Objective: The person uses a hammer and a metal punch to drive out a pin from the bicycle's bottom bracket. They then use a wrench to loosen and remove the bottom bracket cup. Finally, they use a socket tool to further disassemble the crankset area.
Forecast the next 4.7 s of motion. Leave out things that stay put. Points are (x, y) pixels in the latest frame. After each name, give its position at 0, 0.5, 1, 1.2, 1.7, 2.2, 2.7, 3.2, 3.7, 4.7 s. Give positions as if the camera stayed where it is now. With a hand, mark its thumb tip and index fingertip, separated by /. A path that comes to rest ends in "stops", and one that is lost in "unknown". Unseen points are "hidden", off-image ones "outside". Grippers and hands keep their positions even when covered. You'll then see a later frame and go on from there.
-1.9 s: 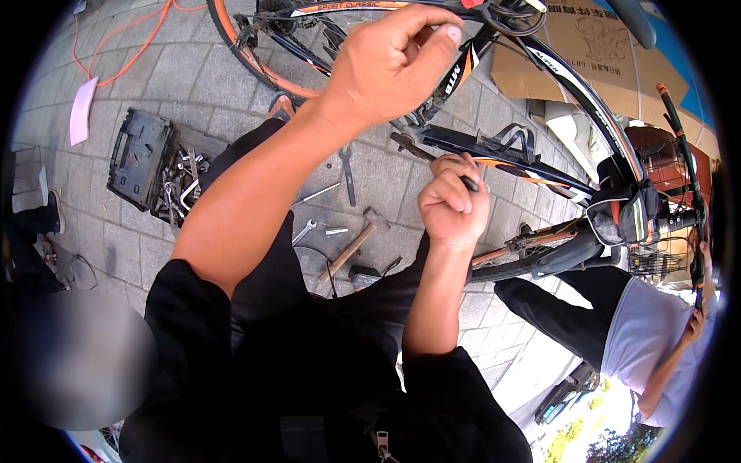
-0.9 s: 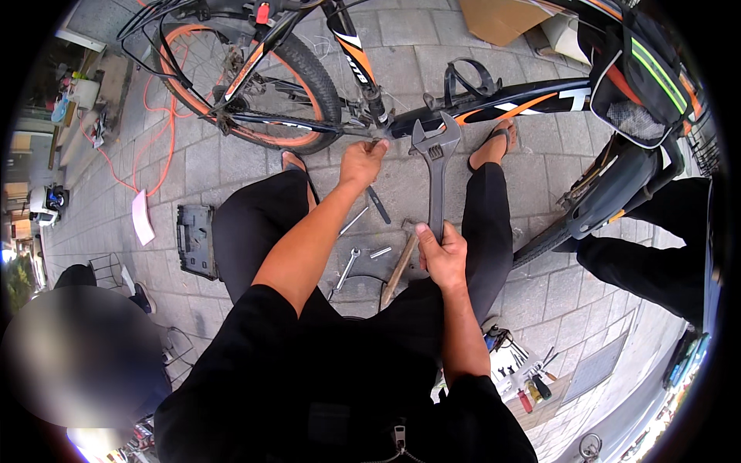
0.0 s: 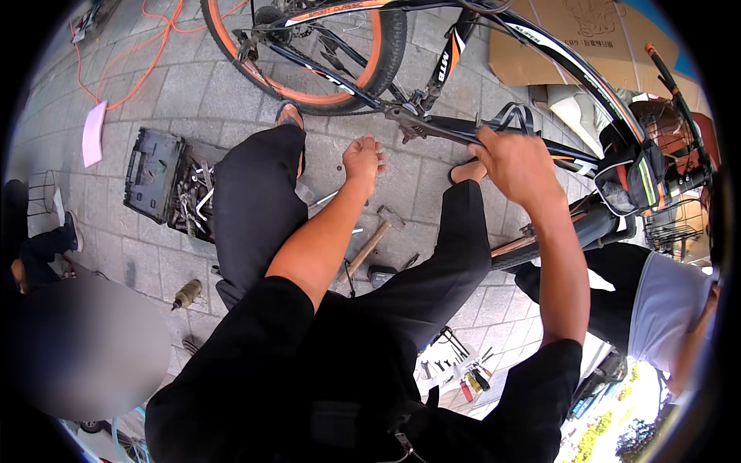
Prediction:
large adjustable wrench: (438, 131) (415, 122) (404, 122) (395, 125) (449, 161) (370, 134) (437, 135) (407, 218) (397, 222) (393, 228)
small bottom bracket cup: (396, 113) hidden hidden hidden (424, 139) (404, 140) (410, 138) (420, 134) hidden hidden
left hand: (373, 135)/(376, 141) (397, 129)/(399, 130) (399, 128)/(402, 130) (402, 129)/(406, 131) (393, 133)/(392, 132) (357, 14)/outside (340, 18)/(343, 13) (407, 102)/(386, 108) (398, 133)/(379, 124) (382, 108)/(389, 123)
right hand: (477, 150)/(488, 145) (442, 105)/(440, 103) (423, 100)/(424, 100) (416, 100)/(423, 96) (465, 180)/(477, 185) (335, 114)/(328, 118) (460, 128)/(458, 128) (410, 228)/(407, 227) (388, 216)/(386, 223) (380, 218)/(378, 220)

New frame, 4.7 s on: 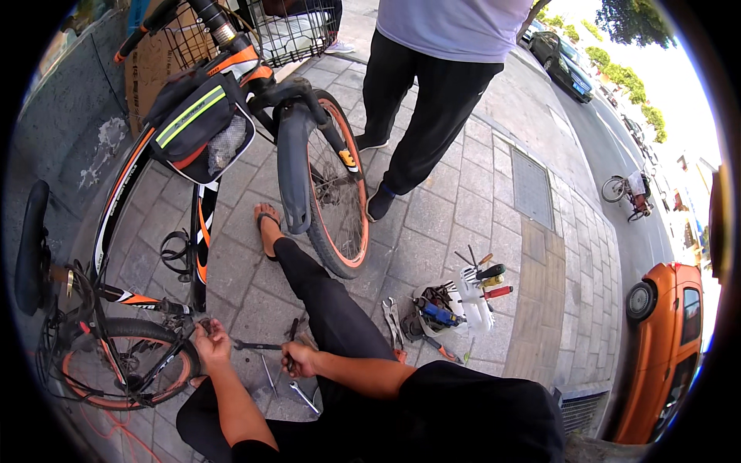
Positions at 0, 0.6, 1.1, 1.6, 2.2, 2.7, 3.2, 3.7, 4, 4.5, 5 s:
large adjustable wrench: (293, 341) (294, 351) (292, 355) (259, 318) (183, 324) (182, 340) (233, 289) (206, 340) (168, 349) (195, 295) (230, 284)
small bottom bracket cup: hidden (208, 320) (207, 320) (212, 314) (190, 334) (207, 312) (221, 294) (211, 321) hidden hidden hidden
left hand: (194, 322)/(206, 320) (212, 315)/(211, 328) (211, 317)/(215, 328) (215, 312)/(217, 324) (208, 327)/(212, 323) (205, 323)/(211, 318) (203, 323)/(207, 319) (138, 374)/(137, 369) (110, 400)/(102, 390) (176, 310)/(167, 297) (226, 277)/(218, 269)
right hand: (281, 352)/(282, 355) (290, 355)/(293, 355) (288, 359)/(291, 361) (276, 347)/(285, 348) (178, 311)/(176, 296) (165, 325)/(165, 317) (248, 286)/(256, 269) (182, 375)/(187, 376) (164, 337)/(161, 345) (194, 284)/(194, 309) (246, 258)/(249, 245)

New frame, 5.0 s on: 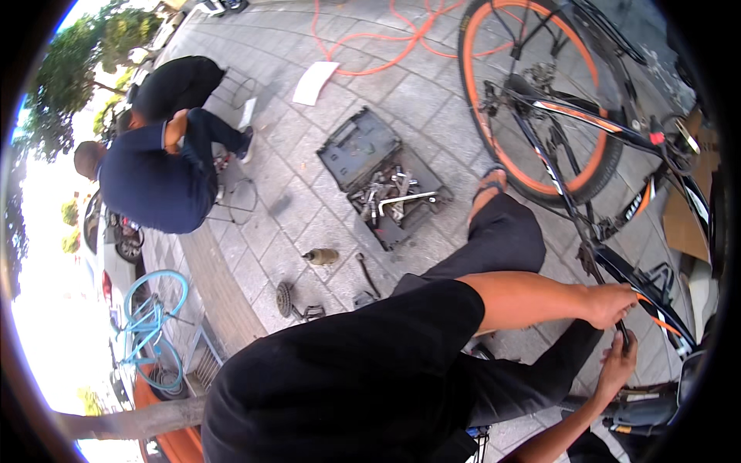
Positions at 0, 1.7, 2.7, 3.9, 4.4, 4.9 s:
large adjustable wrench: (604, 295) (595, 291) (600, 271) (503, 287) (512, 285) (510, 284)
small bottom bracket cup: hidden (580, 249) (580, 250) (571, 240) (551, 255) (547, 270)
left hand: (621, 316)/(629, 309) (573, 317)/(591, 313) (601, 360)/(619, 361) (576, 260)/(564, 240) (556, 277)/(564, 258) (552, 266)/(549, 249)
right hand: (621, 334)/(625, 331) (606, 329)/(605, 328) (632, 284)/(614, 264) (478, 313)/(485, 314) (479, 305)/(479, 307) (479, 305)/(481, 307)

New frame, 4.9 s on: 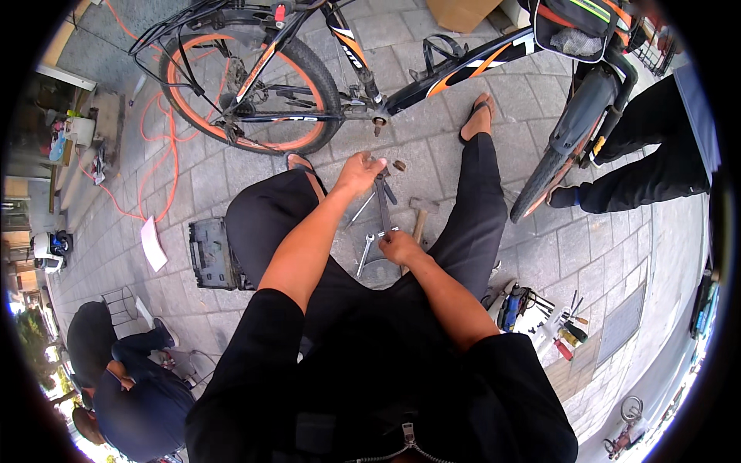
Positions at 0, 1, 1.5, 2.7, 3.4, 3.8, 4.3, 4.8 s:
large adjustable wrench: (383, 206) (384, 203) (385, 205) (364, 183) stops
small bottom bracket cup: (399, 164) (427, 160) stops
rusty bottom bracket spindle: (377, 128) (375, 141) (406, 160) stops
grimy oil bottle with nozzle: (267, 338) (267, 338) (267, 338) (267, 338) (267, 338) (267, 338) (284, 337) (172, 238)
left hand: (382, 161)/(372, 155) (368, 164)/(373, 172) (377, 152)/(369, 153) (217, 119)/(235, 96) (138, 172)/(145, 148) (204, 339)/(210, 339) (290, 342)/(291, 341) (186, 253)/(194, 255)
right hand: (380, 244)/(386, 243) (374, 245)/(380, 245) (378, 244)/(385, 244) (397, 188)/(399, 190) (407, 201)/(408, 203) (418, 200)/(423, 203) (428, 185)/(430, 186) (365, 185)/(368, 178)

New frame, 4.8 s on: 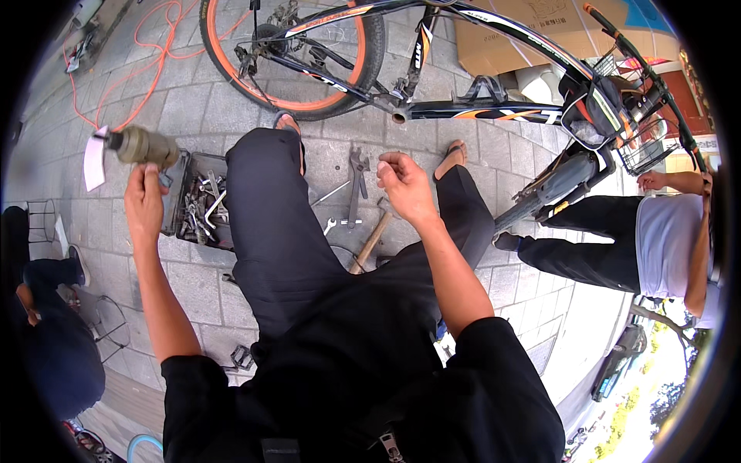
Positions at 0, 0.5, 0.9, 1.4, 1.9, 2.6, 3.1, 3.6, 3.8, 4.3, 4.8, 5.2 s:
grimy oil bottle with nozzle: (141, 146) (420, 173) (398, 172) (402, 158) (393, 158) (417, 146) (417, 142) (402, 155) (395, 155) (407, 147) (383, 51) (142, 219)
left hand: (157, 168)/(162, 175) (402, 184)/(390, 187) (371, 194)/(358, 184) (377, 196)/(369, 184) (371, 199)/(367, 183) (374, 202)/(370, 185) (374, 202)/(368, 187) (372, 204)/(369, 188) (370, 205)/(368, 189) (374, 157)/(367, 144) (327, 55)/(323, 52) (146, 244)/(152, 245)
right hand: (383, 165)/(383, 161) (411, 194)/(416, 169) (394, 169)/(396, 177) (403, 152)/(397, 164) (387, 157)/(400, 163) (415, 167)/(430, 152) (422, 162)/(430, 147) (392, 165)/(420, 165) (382, 164)/(412, 168) (389, 161)/(422, 150) (399, 83)/(446, 49) (411, 137)/(420, 130)

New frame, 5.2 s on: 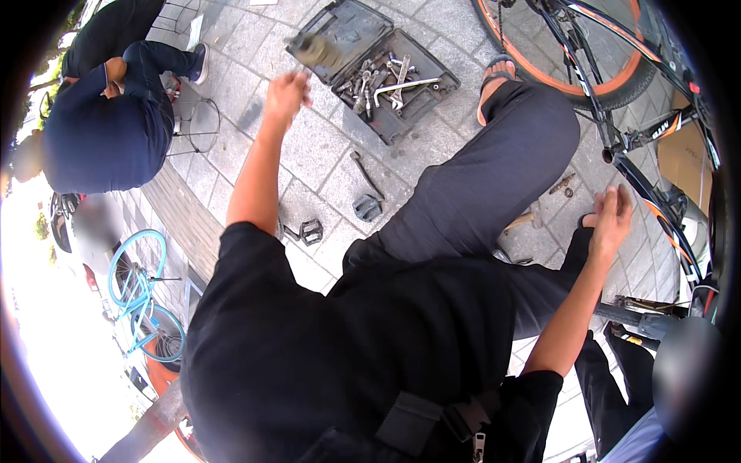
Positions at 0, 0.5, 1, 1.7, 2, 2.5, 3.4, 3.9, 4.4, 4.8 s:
large adjustable wrench: (568, 160) (568, 160) (568, 160) (568, 160) (568, 160) (568, 160) (591, 171) (536, 224) (580, 196) (569, 193)
grimy oil bottle with nozzle: (316, 51) (306, 151) stops
left hand: (305, 75)/(310, 80) (311, 165)/(314, 168) (318, 177)/(320, 177) (614, 29)/(605, 19) (656, 132)/(649, 117) (647, 56)/(656, 82) (590, 171)/(593, 149) (592, 190)/(596, 172) (608, 194)/(615, 177) (404, 231)/(394, 232)
right hand: (613, 188)/(618, 187) (598, 226)/(598, 228) (632, 223)/(632, 221) (636, 232)/(636, 229) (615, 219)/(618, 220) (497, 200)/(499, 207) (549, 174)/(535, 180) (509, 226)/(501, 238) (556, 206)/(548, 217) (546, 210)/(537, 223)

